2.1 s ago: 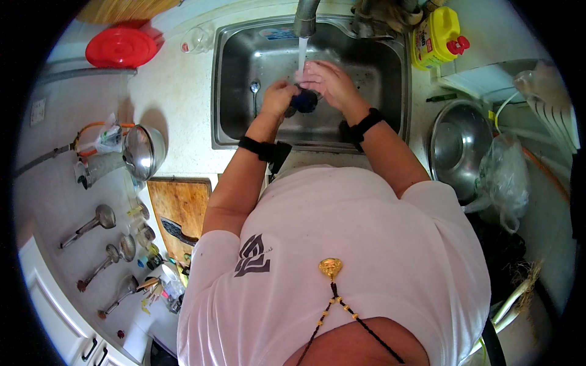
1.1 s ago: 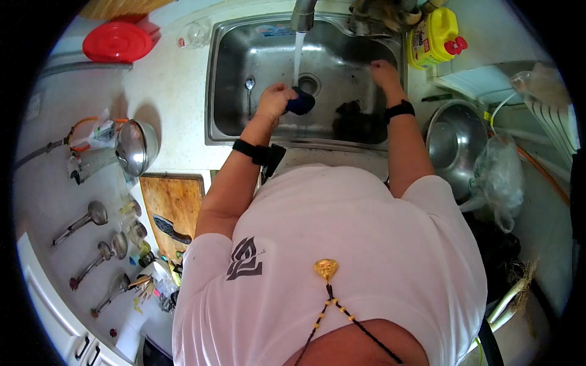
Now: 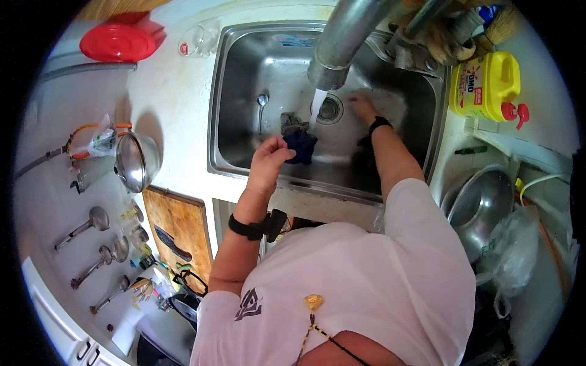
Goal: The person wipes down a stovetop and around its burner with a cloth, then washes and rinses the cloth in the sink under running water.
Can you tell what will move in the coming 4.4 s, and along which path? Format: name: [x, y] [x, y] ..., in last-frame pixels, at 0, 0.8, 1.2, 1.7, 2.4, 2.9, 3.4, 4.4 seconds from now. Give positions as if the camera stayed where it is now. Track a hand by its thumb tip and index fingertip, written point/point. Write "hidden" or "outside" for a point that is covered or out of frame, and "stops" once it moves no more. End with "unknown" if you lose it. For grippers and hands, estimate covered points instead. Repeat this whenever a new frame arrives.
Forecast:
blue cloth: [300, 147] [326, 142] [379, 115] [341, 76] [293, 72] [325, 92] [341, 107] [347, 158]
left hand: [292, 152]/[285, 153] [321, 141]/[320, 140] [302, 158]/[300, 154] [277, 164]/[272, 168] stops
right hand: [353, 94]/[352, 94] [329, 130]/[324, 132] [382, 115]/[386, 105] [345, 91]/[341, 73] [294, 70]/[282, 61] [341, 94]/[329, 90] [357, 108]/[353, 103] [350, 159]/[347, 154]

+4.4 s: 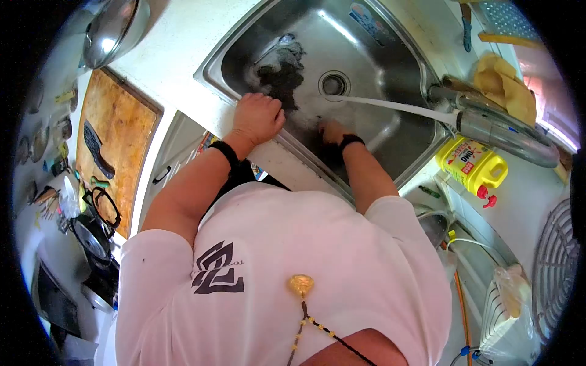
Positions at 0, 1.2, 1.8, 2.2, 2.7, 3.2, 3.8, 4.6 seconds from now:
blue cloth: [324, 137] [350, 125] [286, 96] [257, 84] [286, 105] [367, 139] [312, 113] [315, 115]
dark scouring pad: [280, 82] [280, 82] [280, 82] [261, 62] [312, 71] [392, 131] [393, 123] [393, 123]
left hand: [281, 112]/[271, 112] [279, 112]/[271, 112] [281, 112]/[272, 112] [275, 119]/[269, 117] [271, 121]/[266, 119] [273, 120]/[269, 117] [307, 141]/[311, 126] [301, 135]/[307, 109]
right hand: [327, 140]/[325, 134] [358, 121]/[366, 115] [288, 101]/[287, 90] [265, 89]/[261, 79] [302, 92]/[305, 91] [370, 144]/[372, 133] [347, 103]/[343, 94] [349, 108]/[350, 99]

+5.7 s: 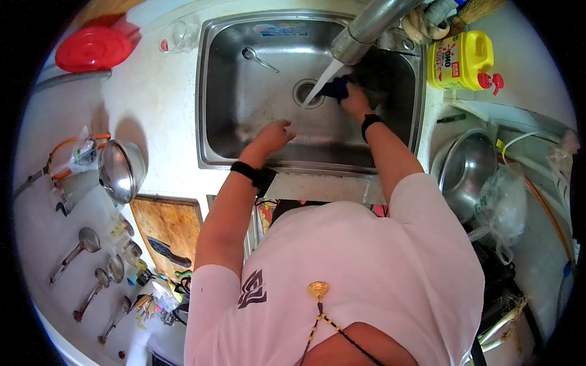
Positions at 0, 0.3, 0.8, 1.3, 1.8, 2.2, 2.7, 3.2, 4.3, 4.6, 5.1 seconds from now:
blue cloth: [335, 90] [293, 111] [306, 120] [305, 110] [313, 117] [315, 113] [321, 120] [312, 122] [308, 115] [321, 113] [303, 125]
left hand: [294, 133]/[288, 122] [283, 98]/[288, 109] [293, 96]/[312, 102] [291, 95]/[307, 94] [299, 88]/[307, 93] [301, 90]/[299, 95] [287, 77]/[283, 90] [311, 94]/[310, 95] [316, 104]/[318, 97] [308, 109]/[307, 104] [282, 95]/[303, 99]
right hand: [345, 97]/[346, 85] [305, 120]/[302, 106] [310, 104]/[311, 103] [301, 103]/[305, 99] [312, 82]/[304, 90] [323, 88]/[317, 92] [337, 94]/[340, 97] [336, 108]/[334, 84] [327, 119]/[330, 94] [337, 111]/[330, 91] [316, 135]/[302, 118]

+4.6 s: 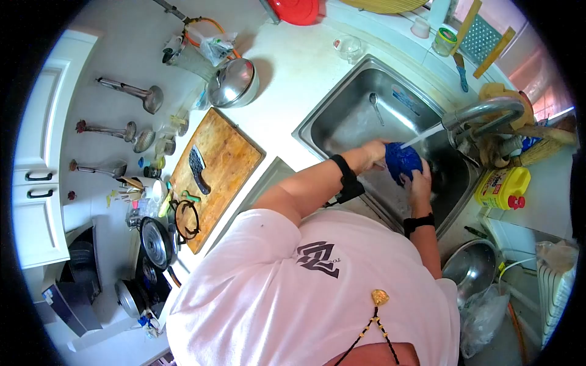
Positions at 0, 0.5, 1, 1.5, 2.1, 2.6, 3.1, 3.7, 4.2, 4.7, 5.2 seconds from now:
blue cloth: [401, 162] [389, 159] [403, 160] [402, 155] [399, 161] [402, 159] [398, 160] [392, 169] [392, 165] [412, 152] [443, 128]
left hand: [398, 152]/[398, 151] [387, 134]/[396, 147] [404, 136]/[412, 149] [403, 131]/[406, 136] [411, 138]/[406, 140] [408, 137]/[408, 144] [399, 138]/[405, 150] [397, 142]/[403, 152] [391, 145]/[390, 153] [386, 153]/[381, 156] [354, 168]/[347, 166]
right hand: [411, 168]/[414, 155] [396, 166]/[395, 151] [409, 149]/[409, 146] [410, 142]/[411, 142] [410, 144]/[400, 142] [419, 149]/[416, 150] [432, 153]/[438, 146] [405, 139]/[405, 149] [410, 139]/[400, 147] [415, 157]/[423, 143] [446, 134]/[454, 127]

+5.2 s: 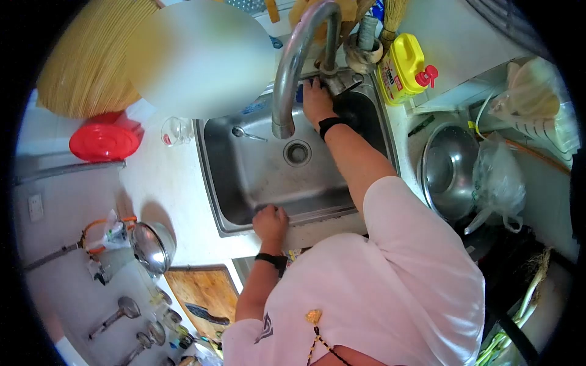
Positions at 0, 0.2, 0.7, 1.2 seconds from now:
blue cloth: [301, 93] [304, 98] [311, 111] [361, 84]
right hand: [308, 95]/[308, 81] [301, 95]/[301, 81] [320, 115]/[317, 105] [360, 94]/[371, 81]

